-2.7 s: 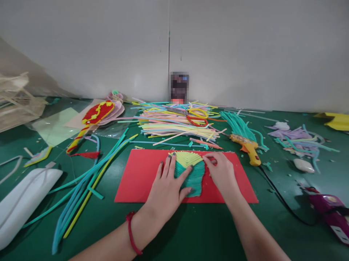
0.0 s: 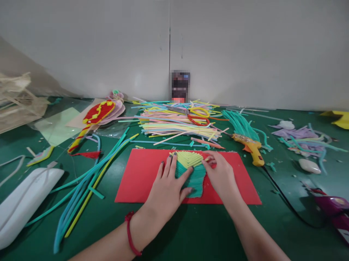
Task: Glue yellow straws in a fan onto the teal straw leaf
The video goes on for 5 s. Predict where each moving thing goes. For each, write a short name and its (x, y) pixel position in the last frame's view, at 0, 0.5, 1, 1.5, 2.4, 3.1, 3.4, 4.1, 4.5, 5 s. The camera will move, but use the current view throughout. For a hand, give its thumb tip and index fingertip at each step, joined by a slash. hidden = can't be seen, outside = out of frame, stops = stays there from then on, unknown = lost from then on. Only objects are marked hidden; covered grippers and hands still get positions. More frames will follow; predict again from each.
yellow hot glue gun: (251, 146) (251, 146) (251, 146) (251, 146) (257, 134) (226, 145) (223, 146) (216, 149) (223, 146) (226, 144)
left hand: (188, 187)/(192, 168) (188, 186)/(192, 167) (190, 187)/(192, 168) (191, 186)/(192, 167) (193, 186)/(192, 167) (189, 185)/(192, 164) (178, 169)/(179, 152) (160, 162)/(171, 148) (162, 159)/(167, 148) (164, 160)/(168, 154)
right hand: (205, 159)/(203, 153) (208, 159)/(204, 159) (229, 150)/(228, 151) (251, 153)/(254, 156) (241, 150)/(245, 150) (216, 158)/(217, 153) (216, 158)/(218, 155) (215, 160)/(216, 156) (218, 158)/(220, 155) (214, 157)/(216, 152)

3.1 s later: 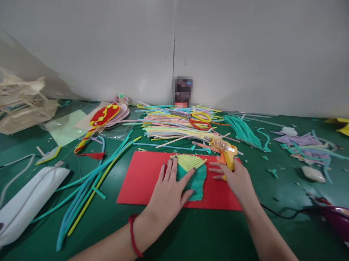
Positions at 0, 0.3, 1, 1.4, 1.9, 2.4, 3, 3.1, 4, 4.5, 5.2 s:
yellow hot glue gun: (227, 150) (224, 151) (218, 153) (224, 151) (228, 149) (227, 149) (232, 151) (222, 151) (224, 148) (218, 150) (212, 151)
left hand: (190, 189)/(194, 168) (180, 172)/(181, 156) (162, 165)/(173, 151) (165, 162)/(169, 151) (166, 163)/(170, 157) (166, 162)/(168, 159) (167, 163)/(170, 160) (170, 164)/(172, 160) (185, 172)/(189, 168) (198, 191)/(198, 174) unknown
right hand: (218, 162)/(218, 158) (217, 162)/(219, 160) (217, 165)/(218, 161) (220, 163)/(222, 160) (216, 161)/(218, 157) (216, 161)/(218, 156) (219, 162)/(222, 156) (217, 162)/(219, 158) (215, 161)/(217, 159) (209, 159)/(212, 156) (208, 159)/(210, 157)

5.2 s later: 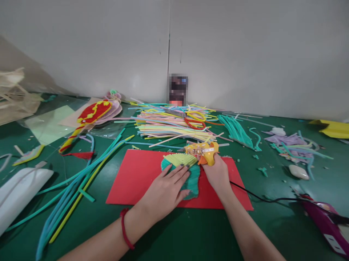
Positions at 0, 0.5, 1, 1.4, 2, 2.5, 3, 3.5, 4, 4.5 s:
yellow hot glue gun: (206, 151) (205, 151) (206, 152) (205, 152) (207, 153) (206, 154) (209, 154) (209, 150) (218, 150) (214, 153)
V-shaped yellow pipe cleaner: (189, 166) (189, 166) (189, 166) (189, 166) (189, 166) (189, 166) (189, 166) (189, 166) (183, 166) (177, 170)
right hand: (201, 158)/(203, 156) (203, 160)/(203, 156) (202, 160)/(204, 156) (204, 162)/(205, 158) (207, 166)/(208, 163) (210, 169)/(208, 165) (209, 167)/(209, 164) (200, 157)/(205, 157) (202, 160)/(208, 159) (198, 162)/(202, 160)

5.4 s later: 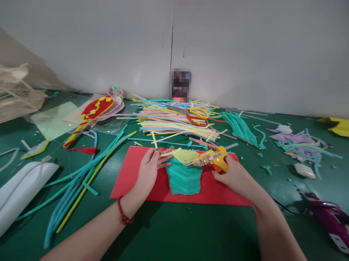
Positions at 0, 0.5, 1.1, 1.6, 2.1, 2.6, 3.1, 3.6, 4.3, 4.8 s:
yellow hot glue gun: (216, 157) (215, 157) (216, 157) (216, 158) (219, 158) (222, 157) (224, 156) (228, 156) (231, 156) (232, 155)
right hand: (213, 170)/(215, 162) (215, 171)/(214, 163) (217, 172)/(216, 164) (217, 172)/(215, 163) (219, 171)/(217, 164) (222, 170)/(222, 165) (225, 169)/(228, 166) (228, 169)/(228, 164) (231, 167)/(231, 163) (232, 168)/(232, 163)

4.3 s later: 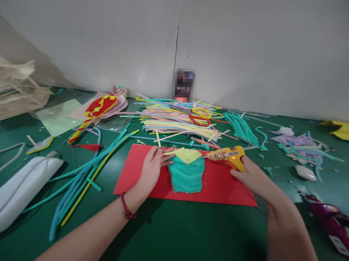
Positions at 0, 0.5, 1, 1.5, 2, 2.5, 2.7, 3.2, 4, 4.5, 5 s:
yellow hot glue gun: (232, 156) (234, 155) (264, 147) (248, 152) (249, 155) stops
V-shaped yellow pipe cleaner: (161, 153) (161, 153) (162, 153) (163, 153) (173, 162) (189, 168) (189, 170) (189, 168) (187, 169) (188, 165) (188, 165)
left hand: (166, 146)/(163, 153) (166, 146)/(163, 152) (166, 145)/(164, 153) (166, 148)/(165, 153) (173, 156)/(175, 162) (184, 166)/(184, 173) (181, 165)/(183, 165) (183, 169)/(188, 161) (170, 147)/(174, 145) (172, 152)/(173, 151) (171, 153)/(174, 151)
right hand: (232, 168)/(232, 164) (233, 168)/(234, 164) (254, 147)/(251, 153) (250, 152)/(254, 157) (195, 169)/(194, 164) (206, 155)/(204, 159) (204, 155)/(201, 159) (203, 152)/(201, 156) stops

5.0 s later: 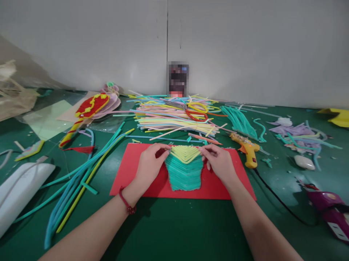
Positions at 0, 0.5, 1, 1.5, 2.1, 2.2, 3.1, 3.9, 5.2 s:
left hand: (167, 151)/(170, 149) (171, 153)/(175, 147) (185, 181)/(186, 160) (185, 182)/(189, 163) (188, 182)/(189, 164) (189, 183)/(190, 164) stops
right hand: (199, 147)/(200, 152) (199, 147)/(199, 153) (199, 147)/(199, 152) (199, 148)/(201, 152) (200, 149)/(203, 153) (199, 149)/(203, 153) (203, 149)/(203, 152) (209, 161)/(200, 152) (204, 174)/(195, 160)

